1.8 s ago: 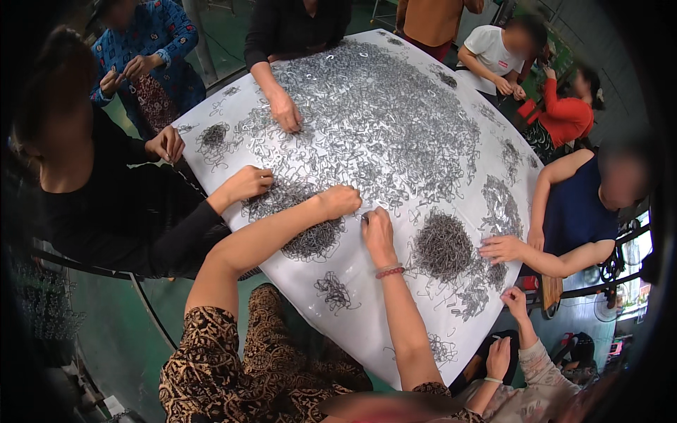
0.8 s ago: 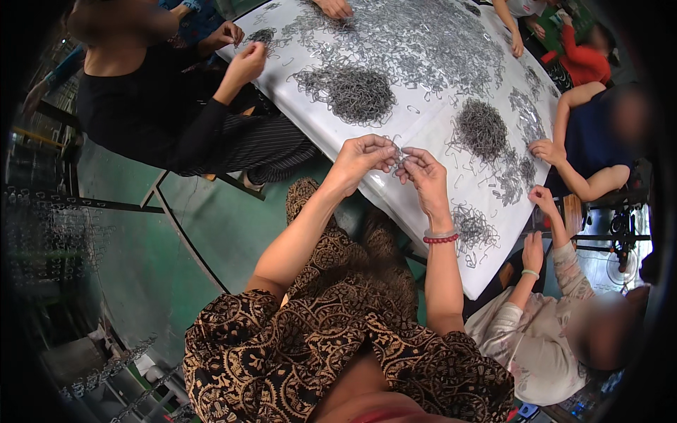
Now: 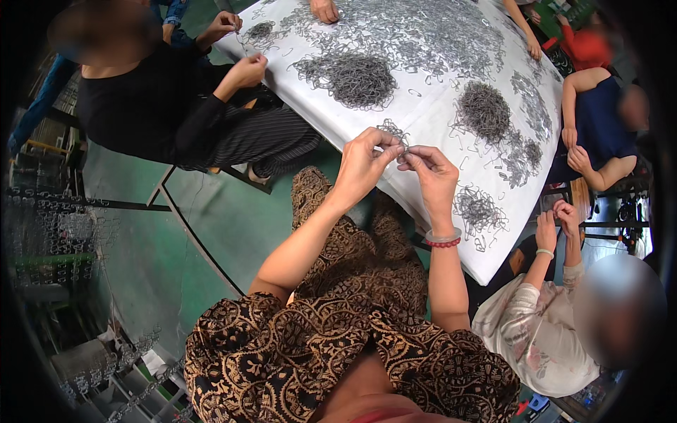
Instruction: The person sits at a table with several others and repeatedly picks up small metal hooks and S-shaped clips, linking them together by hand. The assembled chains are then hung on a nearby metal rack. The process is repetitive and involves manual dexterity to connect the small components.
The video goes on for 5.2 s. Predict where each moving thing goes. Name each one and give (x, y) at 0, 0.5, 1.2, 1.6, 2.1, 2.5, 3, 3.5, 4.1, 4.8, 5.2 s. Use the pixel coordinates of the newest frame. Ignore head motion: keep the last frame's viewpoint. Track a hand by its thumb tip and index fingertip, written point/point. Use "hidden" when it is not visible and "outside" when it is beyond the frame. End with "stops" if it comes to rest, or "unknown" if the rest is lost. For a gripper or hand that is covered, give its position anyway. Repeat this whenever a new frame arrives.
chain of linked metal hooks: (403, 152) (382, 140) (363, 144) (337, 136) (341, 152) (349, 182) (340, 164) (368, 180) (390, 192) (382, 234) (377, 232)
left hand: (398, 148)/(394, 142) (371, 137)/(372, 132) (356, 136)/(358, 135) (330, 128)/(333, 127) (331, 146)/(336, 144) (342, 183)/(340, 180) (335, 172)/(331, 168) (357, 181)/(360, 175) (359, 126)/(361, 118) (369, 122)/(370, 120) (377, 109)/(373, 106)
right hand: (408, 155)/(407, 148) (391, 151)/(388, 145) (406, 143)/(403, 127) (399, 98)/(399, 100) (392, 97)/(393, 94) (420, 87)/(415, 82) (415, 102)/(413, 95) (391, 159)/(395, 145) (391, 199)/(404, 172) (382, 240)/(401, 205) (378, 239)/(393, 204)

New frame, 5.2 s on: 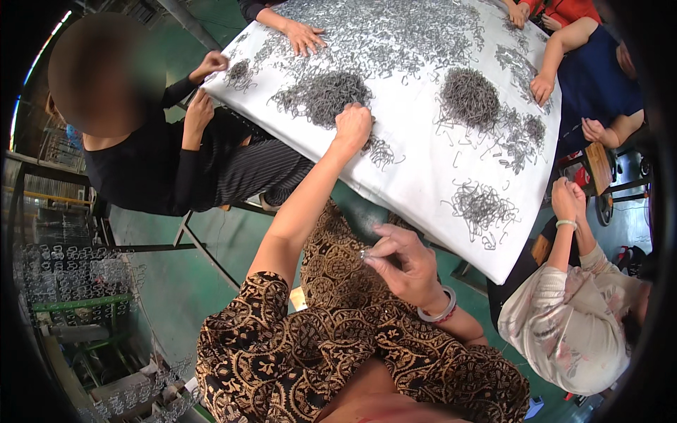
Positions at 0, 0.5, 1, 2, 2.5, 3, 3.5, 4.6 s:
chain of linked metal hooks: (364, 254) (357, 255) (364, 269) (369, 255) (369, 230) (371, 206) (347, 203) (361, 199)
small dark wire hook: hidden (391, 111) (459, 185) hidden hidden hidden hidden hidden
small dark wire hook: hidden hidden hidden hidden (344, 125) (369, 194) hidden hidden
left hand: (368, 121)/(364, 119) (375, 122)/(381, 116) (452, 189)/(455, 182) (333, 106)/(337, 90) (344, 131)/(344, 129) (363, 198)/(360, 191) (337, 205)/(336, 201) (357, 205)/(352, 199)
right hand: (368, 260)/(374, 226) (362, 262)/(365, 229) (373, 269)/(377, 240) (374, 263)/(380, 238) (376, 233)/(380, 212) (375, 207)/(384, 178) (399, 90)/(395, 85) (368, 195)/(365, 180)

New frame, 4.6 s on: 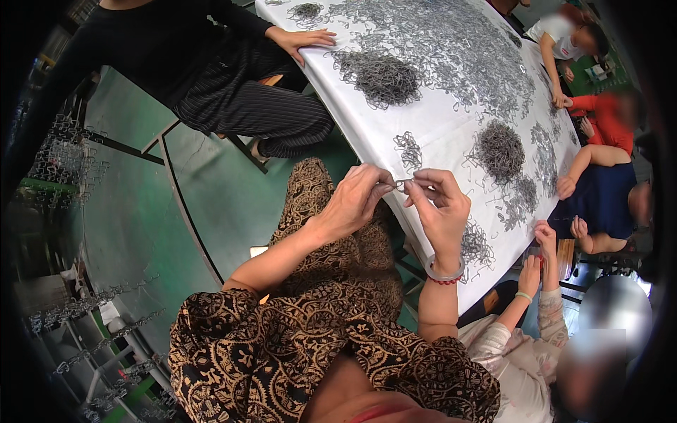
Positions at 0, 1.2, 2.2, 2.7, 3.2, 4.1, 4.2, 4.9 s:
chain of linked metal hooks: (398, 185) (386, 201) (379, 178) (373, 180) (396, 191) (380, 225) (381, 226) (370, 226)
left hand: (386, 189)/(387, 182) (360, 138)/(363, 131) (375, 184)/(371, 174) (365, 181)/(365, 176) (384, 196)/(386, 185) (394, 163)/(393, 158) (395, 158)/(395, 153) (365, 99)/(365, 94)
right hand: (409, 184)/(415, 170) (392, 199)/(390, 189) (459, 114)/(459, 118) (451, 118)/(451, 112) (402, 190)/(425, 165) (392, 233)/(408, 211) (392, 234)/(408, 211) (393, 225)/(412, 203)

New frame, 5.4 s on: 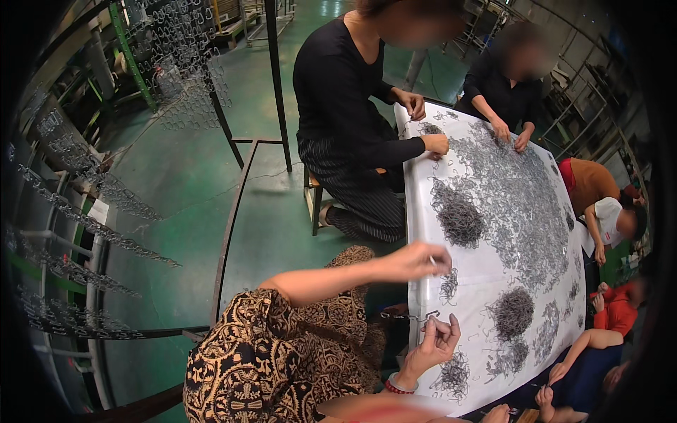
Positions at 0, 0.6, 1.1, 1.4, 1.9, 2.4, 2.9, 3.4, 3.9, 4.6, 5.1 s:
chain of linked metal hooks: (410, 316) (444, 319) (439, 322) (437, 323) (433, 326) (441, 319) (429, 316) (422, 317) (424, 327) (415, 334) (410, 323)
left hand: (443, 271)/(444, 266) (438, 315)/(443, 307) (429, 331)/(435, 324) (430, 324)/(435, 320) (427, 325)/(435, 321) (431, 322)/(438, 317) (432, 272)/(438, 262) (433, 219)/(437, 216) (441, 219)/(439, 217) (477, 302)/(479, 296) (437, 227)/(437, 224)
right hand: (432, 321)/(451, 315) (460, 322)/(476, 313) (503, 266)/(506, 257) (496, 269)/(494, 264) (493, 281)/(495, 276) (446, 319)/(462, 308) (438, 320)/(453, 312) (430, 326)/(443, 317) (426, 331)/(439, 322) (416, 341)/(429, 333) (418, 335)/(431, 327)

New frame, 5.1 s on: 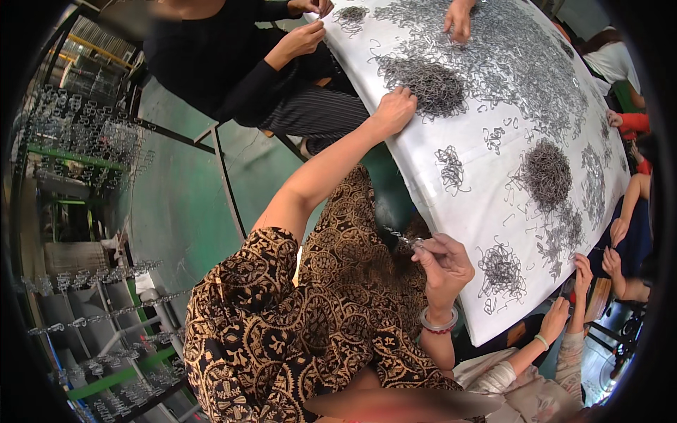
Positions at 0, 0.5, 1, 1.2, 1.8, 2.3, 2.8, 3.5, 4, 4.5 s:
chain of linked metal hooks: (402, 238) (413, 243) (394, 234) (406, 236) (406, 242) (425, 242) (418, 234) (441, 223) (437, 210) (432, 210)
small dark wire hook: hidden hidden hidden hidden hidden hidden (432, 114) (446, 214) hidden hidden
left hand: (407, 108)/(406, 104) (410, 111)/(411, 106) (422, 114)/(418, 110) (417, 108)/(416, 101) (415, 110)/(415, 109) (420, 113)/(421, 109) (432, 117)/(431, 113) (434, 214)/(437, 209) (429, 206)/(431, 202) (425, 208)/(428, 202)
right hand: (419, 248)/(431, 233) (418, 249)/(432, 232) (422, 245)/(437, 228) (428, 244)/(444, 228) (425, 248)/(439, 233) (432, 246)/(446, 232) (433, 240)/(446, 225) (439, 227)/(454, 215) (489, 201)/(489, 189) (503, 150)/(505, 149)

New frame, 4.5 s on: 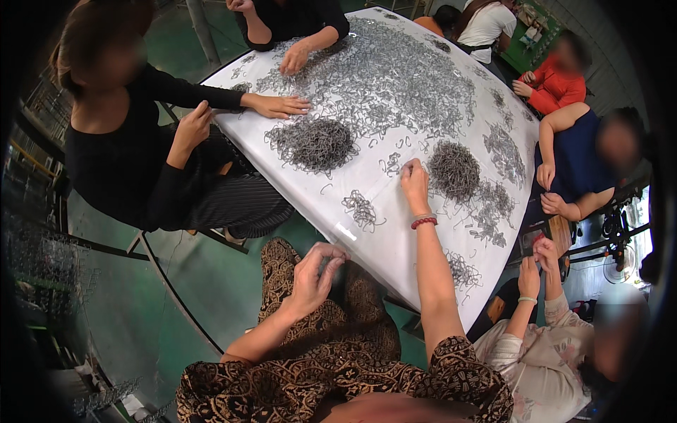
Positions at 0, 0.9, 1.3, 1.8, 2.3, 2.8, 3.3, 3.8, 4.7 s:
chain of linked metal hooks: (346, 259) (348, 257) (348, 263) (344, 258) (361, 249) (351, 254) (355, 252) (356, 248) (343, 265)
small silver metal clip: hidden hidden hidden hidden hidden (396, 167) (378, 185) (357, 243) hidden
left hand: (339, 259)/(340, 253) (339, 257)/(340, 243) (319, 185)/(316, 183) (339, 208)/(339, 202) (356, 245)/(353, 238) (347, 253)/(346, 248) (346, 253)/(349, 248) (353, 257)/(351, 241) (323, 167)/(327, 162)
right hand: (404, 169)/(405, 167) (361, 250)/(362, 244) (355, 258)/(351, 251) (363, 244)/(361, 232) (366, 249)/(364, 241) (399, 171)/(397, 167) (387, 192)/(381, 183) (366, 242)/(360, 219) (351, 253)/(347, 246)

